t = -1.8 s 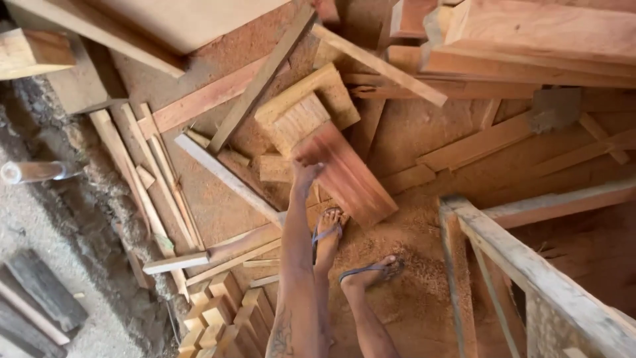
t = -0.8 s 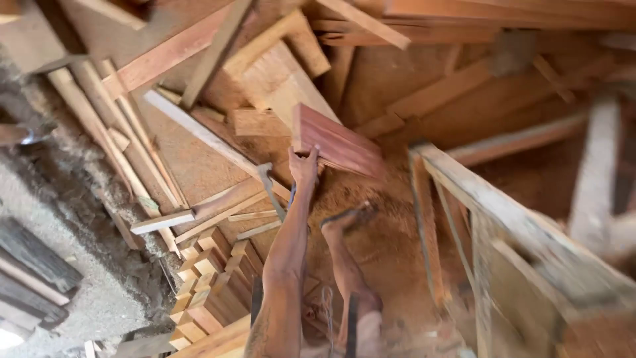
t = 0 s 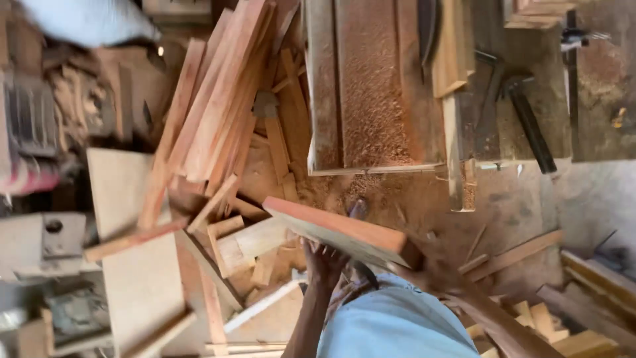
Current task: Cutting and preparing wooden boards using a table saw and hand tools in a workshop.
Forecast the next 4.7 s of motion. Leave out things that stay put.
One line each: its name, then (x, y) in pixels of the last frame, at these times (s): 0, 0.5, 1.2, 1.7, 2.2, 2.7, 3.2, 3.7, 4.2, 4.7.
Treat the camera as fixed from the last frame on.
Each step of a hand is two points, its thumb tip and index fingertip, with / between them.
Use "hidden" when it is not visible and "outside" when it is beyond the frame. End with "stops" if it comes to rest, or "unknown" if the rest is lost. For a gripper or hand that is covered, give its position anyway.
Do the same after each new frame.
reddish-brown wooden board: (340, 235) (434, 205) (438, 176) (437, 168) (434, 164) (437, 161) (436, 154) stops
left hand: (300, 240)/(324, 238) (397, 158)/(407, 162) (431, 141)/(430, 160) (430, 135)/(421, 129) (424, 133)/(411, 126) (432, 129)/(419, 121) (428, 123)/(413, 119) (431, 124)/(415, 117) (426, 123)/(417, 116) (429, 118)/(419, 113)
right hand: (392, 265)/(392, 238) (453, 293)/(469, 269) (440, 256)/(459, 243) (439, 246)/(460, 230) (439, 243)/(463, 224) (434, 242)/(463, 219) (433, 234)/(462, 214) (432, 235)/(459, 214) (430, 232)/(457, 215) (445, 228)/(467, 206)

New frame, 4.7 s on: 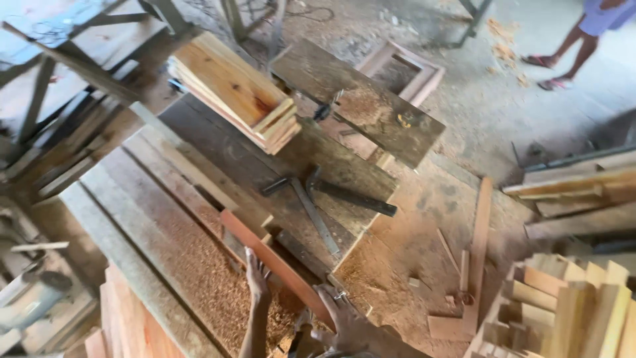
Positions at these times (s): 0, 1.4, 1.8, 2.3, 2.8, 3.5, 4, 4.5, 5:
reddish-brown wooden board: (276, 266) (257, 246) (257, 245) (256, 243) (254, 242) (252, 239) stops
left hand: (246, 253)/(247, 246) (248, 243)/(248, 239) (249, 241)/(249, 238) (248, 240)/(247, 237) (247, 239)/(246, 236) (243, 238)/(244, 235) (244, 237)/(245, 234) (239, 239)/(244, 236) (239, 239)/(243, 235)
right hand: (319, 325)/(323, 285) (293, 287)/(296, 266) (290, 288)/(295, 266) (289, 286)/(294, 264) (289, 284)/(293, 263) (289, 282)/(292, 261) (286, 283)/(291, 261) (286, 279)/(290, 258) (286, 278)/(290, 256)

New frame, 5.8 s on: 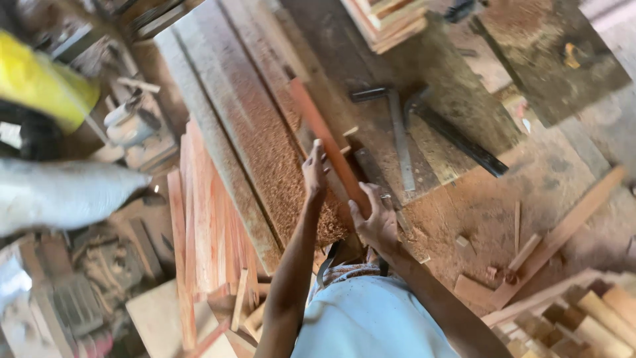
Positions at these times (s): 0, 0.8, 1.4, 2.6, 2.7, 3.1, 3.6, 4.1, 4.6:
reddish-brown wooden board: (329, 146) (320, 138) (319, 138) (319, 135) (319, 135) (319, 135) (318, 133) (314, 131) (308, 121)
left hand: (315, 144)/(320, 142) (329, 148)/(323, 145) (328, 146)/(324, 145) (327, 143)/(324, 141) stops
right hand: (351, 204)/(359, 187) (345, 194)/(354, 174) (346, 192)/(353, 172) (343, 190)/(349, 170) (343, 189)/(350, 169) (342, 189)/(348, 169) (342, 187)/(349, 167) (340, 184)/(346, 164) (330, 172)/(340, 155)

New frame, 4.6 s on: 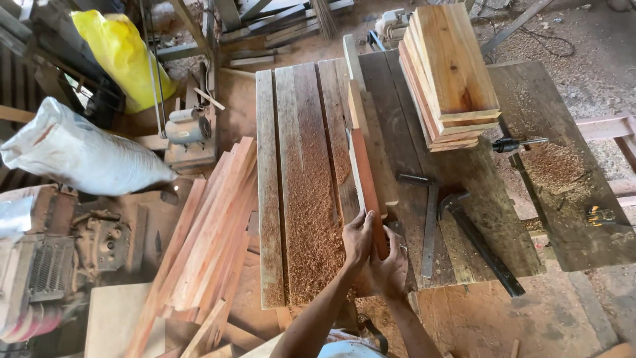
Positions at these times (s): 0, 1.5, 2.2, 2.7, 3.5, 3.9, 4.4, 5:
reddish-brown wooden board: (365, 191) (367, 186) (366, 183) (365, 179) (362, 178) (373, 174) (371, 175) (368, 170)
right hand: (371, 241)/(383, 229) (371, 237)/(385, 224) (370, 234)/(385, 222) (367, 230)/(381, 218) (365, 228)/(380, 214) (367, 226)/(383, 209) (372, 228)/(390, 216) (369, 222)/(385, 211)

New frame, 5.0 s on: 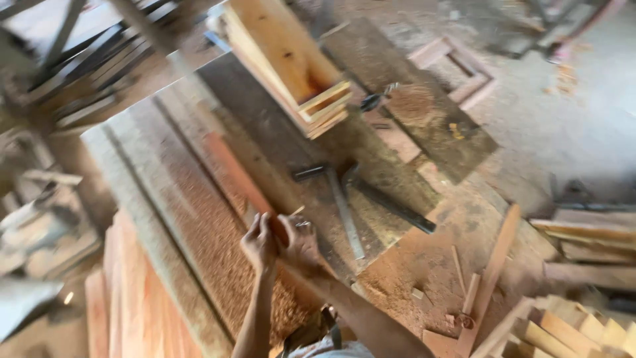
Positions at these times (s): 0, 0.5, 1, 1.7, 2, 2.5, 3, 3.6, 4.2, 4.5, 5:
reddish-brown wooden board: (245, 187) (234, 185) (232, 183) (230, 181) (230, 180) (231, 175) (229, 175) (241, 193) (235, 190) (233, 189) (231, 188)
left hand: (265, 216)/(263, 214) (255, 211)/(248, 208) (253, 210)/(246, 208) (251, 208)/(245, 204) (251, 205)/(247, 203) (255, 209)/(256, 209) (254, 208)/(255, 208) (252, 198)/(254, 200) stops
right hand: (270, 238)/(281, 219) (259, 230)/(267, 213) (258, 225)/(263, 212) (257, 225)/(264, 208) (256, 220)/(263, 207) (258, 218)/(268, 199) (258, 216)/(267, 199) (247, 209)/(258, 198) (246, 208)/(255, 195) stops

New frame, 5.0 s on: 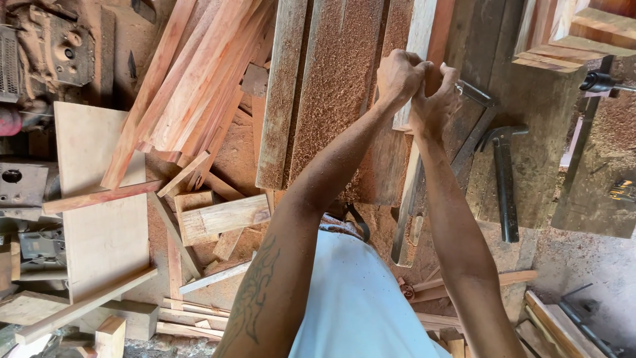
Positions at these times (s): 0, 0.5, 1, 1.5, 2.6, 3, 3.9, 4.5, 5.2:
reddish-brown wooden board: (425, 36) (426, 34) (428, 31) (429, 29) (430, 24) (434, 11) outside outside outside
left hand: (427, 62)/(425, 65) (428, 60)/(425, 64) (427, 59)/(425, 62) (427, 58)/(424, 61) (426, 53)/(423, 57) (424, 52)/(421, 55) (426, 48)/(423, 49) (427, 43)/(424, 44) (428, 41)/(426, 41)
right hand: (417, 72)/(441, 68) (418, 69)/(441, 64) (417, 70)/(442, 63) (418, 68)/(442, 61) (417, 64)/(440, 59) (419, 61)/(441, 56) (421, 57)/(441, 51) (420, 59)/(447, 47) (419, 58)/(445, 45)

